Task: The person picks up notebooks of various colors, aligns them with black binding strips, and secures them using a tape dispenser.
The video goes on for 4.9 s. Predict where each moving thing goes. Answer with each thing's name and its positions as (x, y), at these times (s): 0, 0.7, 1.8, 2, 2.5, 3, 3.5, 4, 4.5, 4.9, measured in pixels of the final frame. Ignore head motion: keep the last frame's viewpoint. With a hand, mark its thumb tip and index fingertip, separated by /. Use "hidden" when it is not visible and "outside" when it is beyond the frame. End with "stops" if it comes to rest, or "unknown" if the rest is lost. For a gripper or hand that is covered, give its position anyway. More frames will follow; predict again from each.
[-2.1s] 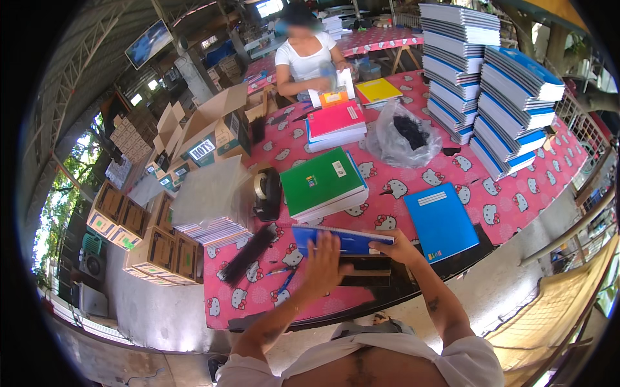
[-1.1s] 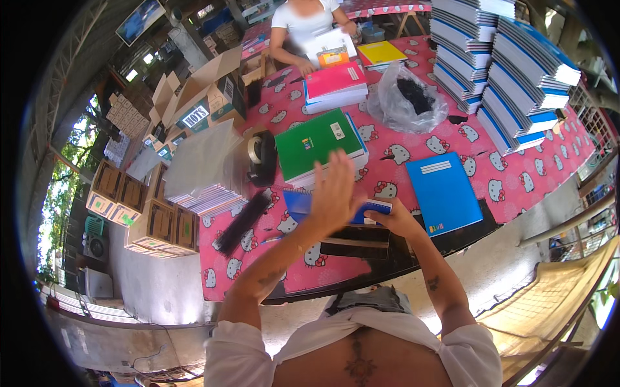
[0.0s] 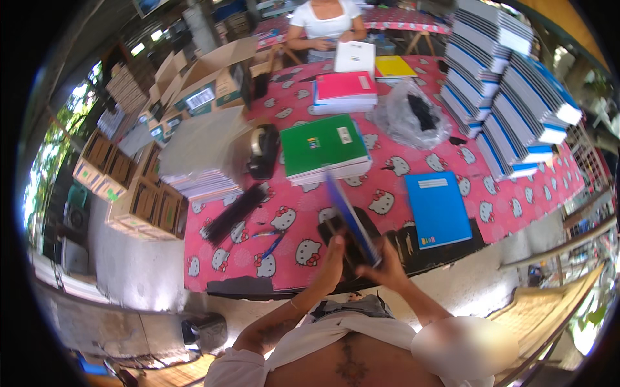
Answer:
dark blue notebook: (351, 219) (366, 216) (474, 190) (440, 209) stops
green notebook: (323, 144) (323, 144) (323, 144) (326, 141) (326, 141) (365, 182) (377, 197) (354, 212) stops
blue-handled pliers: (272, 241) (310, 247) (282, 250) stops
black spiral binding coil: (353, 217) (364, 205) hidden hidden hidden hidden hidden hidden hidden hidden
black spiral binding coil: hidden hidden hidden hidden hidden hidden hidden hidden (256, 207) (268, 219)
left hand: (339, 239)/(345, 230) (293, 235)/(307, 233) (325, 170)/(327, 157) (326, 166)/(328, 158) (324, 161)/(324, 156) (338, 210)/(345, 195) (335, 202)/(337, 189) (276, 202)/(276, 195) (272, 207)/(270, 196) (287, 217)/(286, 211)
right hand: (360, 260)/(366, 246) (319, 211)/(321, 203) (437, 202)/(435, 199) (417, 228)/(410, 222) (416, 220)/(410, 213) (392, 188)/(385, 175) (412, 209)/(408, 201) (377, 226)/(382, 212) (307, 217)/(303, 202) (304, 208)/(304, 204)

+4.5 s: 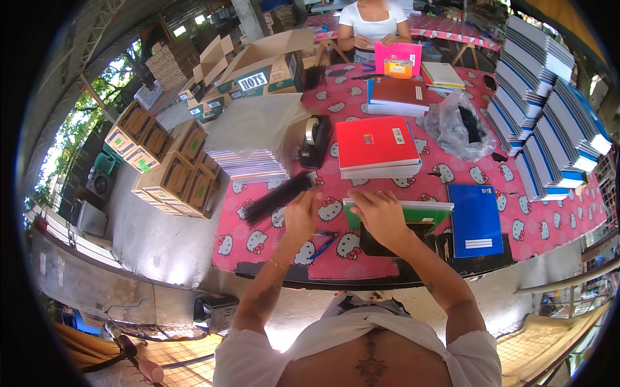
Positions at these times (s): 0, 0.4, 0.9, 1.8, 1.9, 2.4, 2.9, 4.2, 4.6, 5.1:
green notebook: (403, 215) (399, 212) (397, 211) (383, 213) (380, 212) (388, 210) (394, 205) (406, 213) (385, 210) (382, 209)
black spiral binding coil: (302, 196) (316, 209) (316, 207) (324, 207) (322, 207) (328, 204) (339, 203) (369, 201) (375, 196) (384, 197)
left hand: (319, 198)/(318, 187) (335, 209)/(335, 204) (336, 203)/(332, 200) (355, 205)/(351, 198) (357, 203)/(353, 195) (376, 217)/(357, 185) (382, 214)/(366, 181) (396, 209)/(389, 200) (397, 224)/(388, 192) (409, 216)/(401, 178)
right hand: (356, 211)/(354, 196) (353, 203)/(353, 199) (351, 203)/(351, 198) (384, 211)/(377, 200) (385, 208)/(377, 197) (387, 199)/(382, 192) (404, 201)/(398, 188) (425, 220)/(426, 192) (414, 215)/(411, 206) (412, 215)/(408, 205)

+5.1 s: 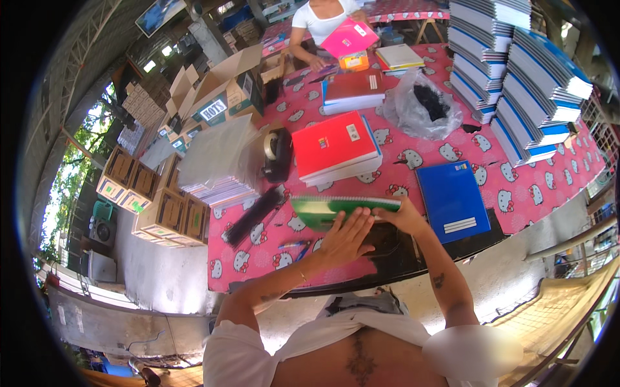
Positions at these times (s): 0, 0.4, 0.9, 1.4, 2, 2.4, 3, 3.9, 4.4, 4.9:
green notebook: (344, 210) (340, 208) (339, 209) (361, 225) (364, 241) (361, 243) (408, 197) (446, 198) stops
blue-handled pliers: (298, 249) (298, 249) (298, 249) (298, 249) (311, 250) (306, 235) (293, 248) (286, 250) stops
black slotted notebook holder: (376, 241) (376, 241) (376, 241) (367, 248) (359, 244) stops
black spiral binding coil: (342, 198) (341, 198) (343, 197) (368, 215) (379, 217) (377, 221) (464, 170) hidden hidden hidden
left hand: (372, 212)/(356, 176) (377, 217)/(363, 182) (396, 231)/(385, 193) (342, 245)/(345, 239) (302, 235)/(316, 236) (302, 218)/(317, 221) (296, 248)/(297, 237) (331, 171)/(332, 160) (329, 164)/(331, 157) (327, 157)/(328, 154)
right hand: (375, 211)/(371, 201) (372, 220)/(369, 211) (373, 219)/(371, 211) (352, 288)/(347, 271) (335, 208)/(338, 203) (331, 211)/(336, 207) (457, 179)/(462, 173) (470, 175)/(481, 168) (367, 166)/(373, 158) (370, 157)/(371, 147)

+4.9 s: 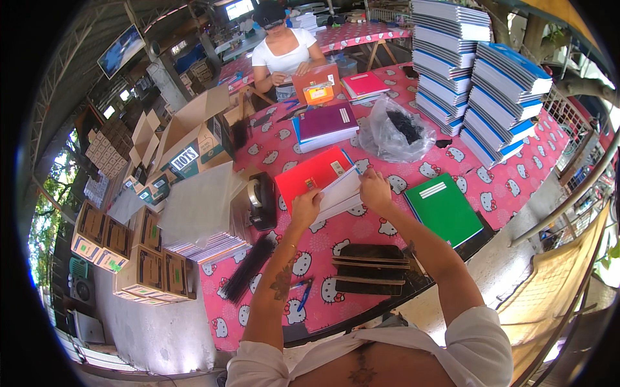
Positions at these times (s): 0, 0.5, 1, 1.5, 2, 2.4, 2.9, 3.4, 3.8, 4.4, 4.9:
red notebook: (314, 177) (288, 173) (404, 246) (374, 251) (369, 264) (371, 258) stops
black spiral binding coil: hidden hidden hidden hidden hidden (288, 271) (292, 265) (292, 264) (292, 266) (292, 265) (290, 255)
left hand: (322, 194)/(321, 191) (261, 191)/(246, 182) (351, 240)/(354, 225) (338, 262)/(330, 246) (285, 249)/(280, 240) (308, 262)/(306, 253) (311, 253)/(311, 248) (311, 250)/(305, 251) (315, 253)/(312, 250) (316, 250)/(310, 247) (315, 253)/(315, 243)
right hand: (362, 188)/(361, 178) (313, 184)/(309, 169) (431, 261)/(434, 250) (398, 263)/(409, 245) (338, 264)/(336, 247) (329, 252)/(328, 244) stops

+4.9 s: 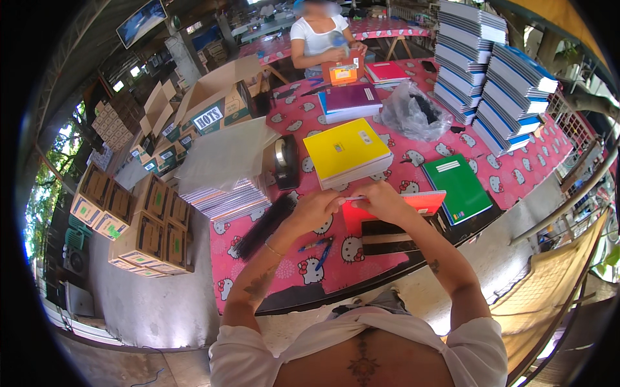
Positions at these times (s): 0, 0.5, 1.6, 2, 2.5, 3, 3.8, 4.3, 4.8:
red notebook: (396, 207) (391, 207) (394, 203) (393, 205) (400, 204) (409, 205) (383, 207) stops
black spiral binding coil: (316, 208) (315, 207) (330, 199) (333, 200) (348, 199) (362, 201) (373, 197) (382, 197) (387, 195)
left hand: (341, 207)/(342, 197) (343, 204)/(339, 197) (370, 216)/(349, 192) (367, 207)/(351, 182) (381, 193)/(358, 166) (385, 201)/(367, 177) (396, 233)/(391, 203) (413, 239)/(408, 207) (425, 236)/(420, 202)
right hand: (356, 205)/(353, 198) (378, 206)/(368, 196) (390, 200)/(382, 189) (388, 203)/(380, 192) (387, 205)/(380, 188) (429, 206)/(430, 172) (413, 208)/(408, 200) stops

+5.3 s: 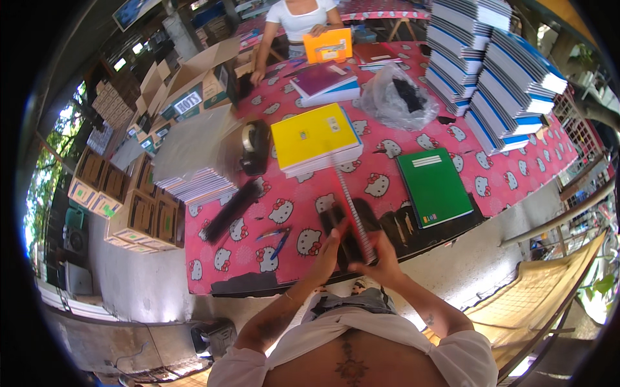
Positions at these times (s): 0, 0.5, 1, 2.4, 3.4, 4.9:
red notebook: (353, 215) (352, 212) (351, 216) (429, 178) stops
yellow notebook: (314, 135) (314, 135) (314, 135) (308, 134) (310, 131) (332, 209)
blue-handled pliers: (277, 239) (277, 240) (292, 222) (269, 248) stops
black spiral binding coil: (356, 215) (355, 197) (356, 201) hidden hidden hidden
left hand: (337, 232)/(346, 223) (273, 238)/(278, 234) (294, 229)/(294, 222) (308, 163)/(308, 152) (314, 154)/(314, 147) (239, 210)/(237, 205)
right hand: (357, 249)/(362, 235) (314, 207)/(309, 191) (311, 208)/(311, 199) (395, 186)/(392, 172) (346, 118)/(345, 121) (384, 198)/(409, 175)

